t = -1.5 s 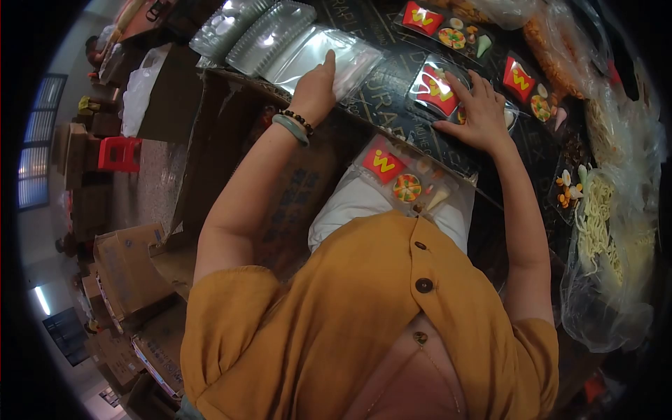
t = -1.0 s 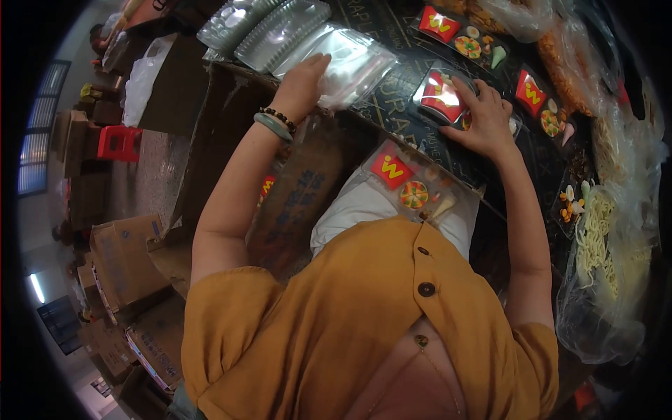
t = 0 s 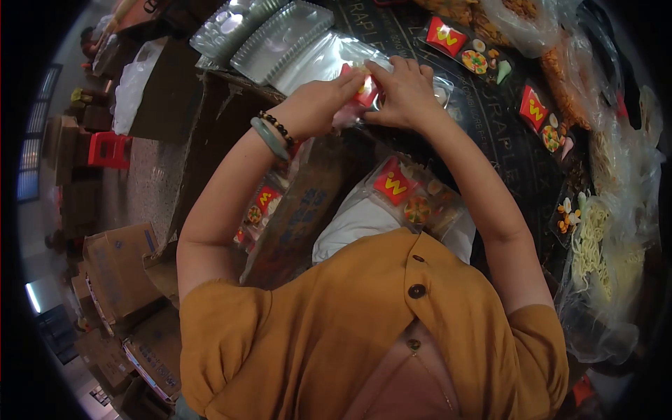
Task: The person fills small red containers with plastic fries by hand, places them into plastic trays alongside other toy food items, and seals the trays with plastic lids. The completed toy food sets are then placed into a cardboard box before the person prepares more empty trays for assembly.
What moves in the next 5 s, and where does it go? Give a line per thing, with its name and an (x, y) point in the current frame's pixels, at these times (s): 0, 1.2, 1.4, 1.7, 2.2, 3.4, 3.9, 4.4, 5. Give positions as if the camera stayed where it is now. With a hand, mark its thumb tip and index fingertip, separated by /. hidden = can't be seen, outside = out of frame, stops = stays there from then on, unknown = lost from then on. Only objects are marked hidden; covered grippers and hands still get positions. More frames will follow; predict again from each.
toy food tray with white ice cream: (394, 91) (471, 173) (441, 207) (431, 196) (431, 193) (425, 199) (453, 197) (459, 172) (424, 176)
clear plastic bag: (341, 76) (477, 153) (450, 191) (434, 183) (435, 183) (427, 198) (453, 192) (458, 163) (418, 163)
left hand: (336, 113)/(361, 77) (447, 154)/(514, 131) (449, 114)/(458, 106) (438, 118)/(443, 118) (436, 124)/(444, 120) (423, 165)/(420, 165) (423, 180)/(427, 173) (400, 187)/(392, 171) (356, 206)/(345, 176)
right hand: (370, 114)/(368, 64) (546, 194)/(552, 180) (521, 160)/(521, 155) (478, 135)/(479, 126) (506, 112)/(498, 108) (490, 221)/(484, 218) (512, 337)/(509, 338) (547, 269)/(549, 266) (422, 90)/(404, 100)

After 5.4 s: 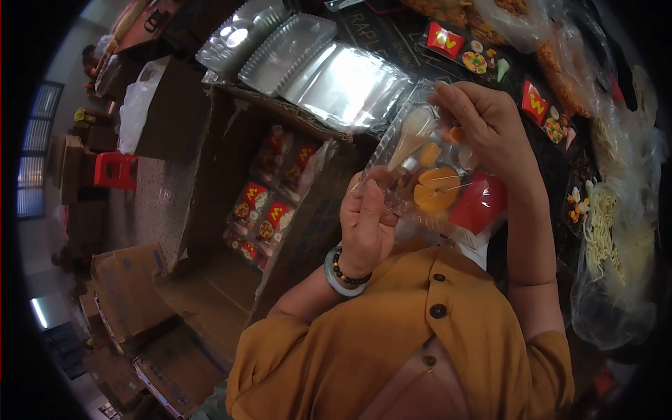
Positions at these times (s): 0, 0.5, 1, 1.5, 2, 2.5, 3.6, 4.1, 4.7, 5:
toy food tray with white ice cream: (446, 176) (450, 185) (431, 208) (424, 212) (420, 215) stops
toy food tray with pink ice cream: (547, 115) (547, 115) (547, 115) (534, 119) (479, 126) (479, 133) (471, 134) (477, 126) stops
clear plastic bag: (441, 168) (446, 177) (431, 208) (424, 212) (420, 215) stops
clear plastic lid: hidden hidden hidden (299, 63) (298, 47) (308, 48) (491, 129) (493, 135) stops
left hand: (369, 187)/(384, 169) (425, 216)/(420, 173) (455, 259)/(480, 247) (444, 229)/(451, 210) (296, 56)/(284, 58) (283, 49)/(286, 42) (454, 104)/(445, 99) (366, 110)/(360, 105) (366, 91)/(354, 92) (360, 83)/(353, 80)
right hand: (442, 91)/(432, 109) (495, 114)/(472, 125) (545, 117)/(543, 108) (517, 143)/(536, 100) (469, 162)/(491, 107) (521, 180)/(540, 145) (479, 167)/(485, 112) (467, 158)/(474, 107) unknown

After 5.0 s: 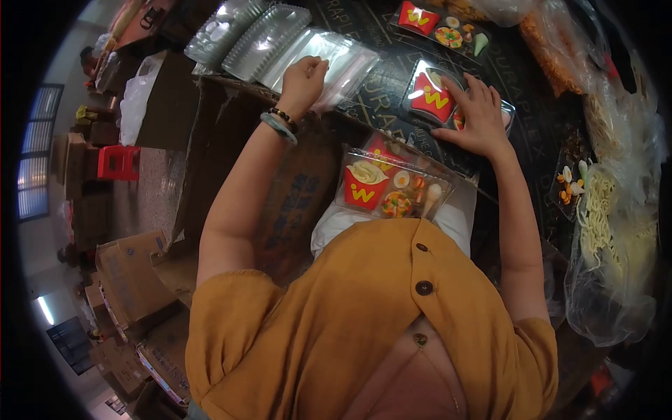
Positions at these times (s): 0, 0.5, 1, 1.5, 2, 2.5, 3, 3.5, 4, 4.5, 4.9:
toy food tray with pink ice cream: (457, 103) (457, 103) (408, 95) (371, 78) (380, 71) (393, 70) (415, 118) (382, 84) (384, 99) (434, 135) (413, 169)
clear plastic bag: (336, 66) (336, 67) (329, 71) (326, 66) (318, 61) (321, 65) (333, 65) (325, 65) (376, 93) (439, 116) (417, 154)
clear plastic lid: (456, 101) (457, 101) (403, 91) (369, 75) (378, 68) (392, 67) (415, 115) (382, 81) hidden hidden hidden
left hand: (328, 63)/(323, 62) (309, 81)/(325, 61) (300, 67)/(307, 48) (308, 84)/(330, 52) (335, 94)/(362, 59) (290, 71)/(310, 50) (326, 89)/(337, 68) (331, 115)/(365, 78) (401, 143)/(433, 105) (369, 119)/(462, 70) (393, 86)/(398, 87)

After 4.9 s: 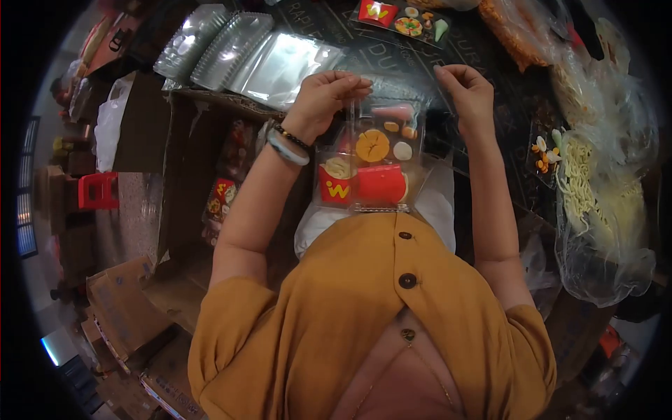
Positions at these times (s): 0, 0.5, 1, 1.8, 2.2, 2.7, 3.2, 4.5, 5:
toy food tray with pink ice cream: (384, 153) (382, 161) (385, 153) (378, 159) (375, 185) (389, 191) (392, 185) stops
toy food tray with green ice cream: (403, 21) (403, 21) (403, 21) (403, 21) (403, 21) (403, 21) (413, 32) (413, 85) (417, 85)
clear plastic bag: (386, 139) (382, 148) (385, 141) (378, 160) (371, 185) (389, 189) (392, 183) stops
clear plastic lid: hidden hidden hidden hidden hidden (229, 50) (229, 50) outside (411, 85)
left hand: (356, 77)/(361, 78) (353, 86)/(362, 83) (345, 80)/(354, 79) (351, 118)/(348, 116) (406, 231)/(415, 215) (370, 180)/(337, 138) (270, 87)/(257, 76) (215, 27)/(215, 24) (406, 58)/(409, 51)
right hand: (433, 79)/(434, 74) (367, 87)/(353, 73) (519, 59)/(515, 57) (427, 123)/(420, 125) (518, 251)/(507, 252) (495, 141)/(505, 126) (426, 68)/(435, 21) (436, 121)/(455, 69) (436, 107)/(457, 58)

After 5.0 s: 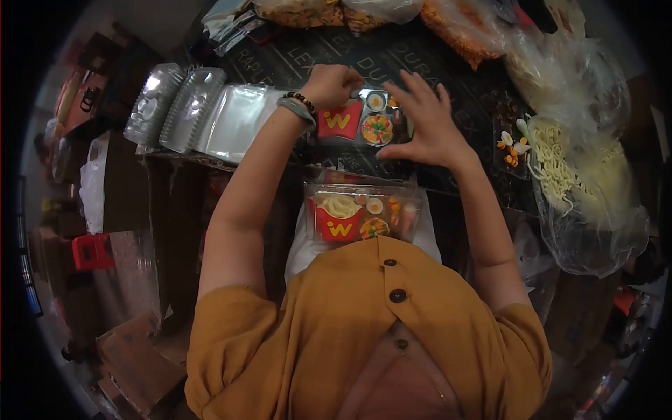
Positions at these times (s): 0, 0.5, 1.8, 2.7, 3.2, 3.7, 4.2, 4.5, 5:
toy food tray with green ice cream: (363, 119) (363, 115) (362, 115) (357, 114) (321, 127) (282, 116) (323, 132) (316, 134) (341, 213)
clear plastic bag: hidden hidden (258, 119) (253, 119) (253, 123) (237, 121) (312, 130) (319, 132) (345, 166)
clear plastic lid: (363, 113) (364, 112) (361, 113) (357, 111) (322, 124) (282, 114) hidden hidden hidden
left hand: (354, 88)/(356, 80) (314, 104)/(309, 100) (254, 127)/(248, 118) (239, 135)/(239, 111) (231, 135)/(230, 114) (266, 149)/(272, 109) (339, 161)/(349, 117) (382, 190)/(412, 144) (256, 104)/(264, 83)
right hand: (386, 136)/(398, 81) (351, 151)/(344, 95) (347, 150)/(344, 94) (347, 146)/(341, 94) (328, 152)/(302, 103) (266, 146)/(271, 100) (377, 138)/(370, 133) (373, 153)/(370, 144) (422, 99)/(423, 84)

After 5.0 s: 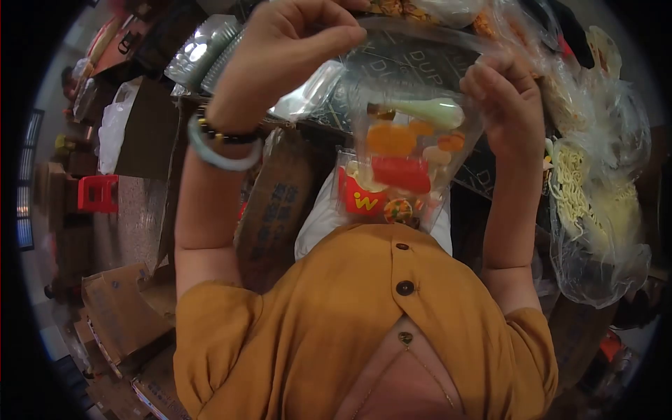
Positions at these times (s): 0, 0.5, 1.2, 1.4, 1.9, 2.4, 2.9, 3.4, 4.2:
toy food tray with green ice cream: (410, 145) (396, 162) (400, 163) (400, 164) (390, 176) (412, 196) (395, 189) (393, 198) (298, 186)
clear plastic bag: (412, 115) (396, 150) (400, 145) (401, 149) (390, 174) (412, 194) (395, 187) (392, 196) (297, 184)
left hand: (345, 43)/(355, 30) (367, 79)/(374, 84) (371, 91)/(374, 84) (372, 91)/(378, 86) (358, 131)/(354, 125) (428, 261)/(444, 246) (372, 181)/(334, 144) (356, 221)/(328, 184) (254, 215)/(236, 157)
right hand: (485, 75)/(485, 66) (397, 87)/(392, 77) (514, 80)/(511, 75) (444, 97)/(439, 89) (434, 143)/(429, 139) (464, 200)/(458, 170) (434, 184)/(431, 172) (469, 178)/(436, 178) (414, 164)/(373, 146)

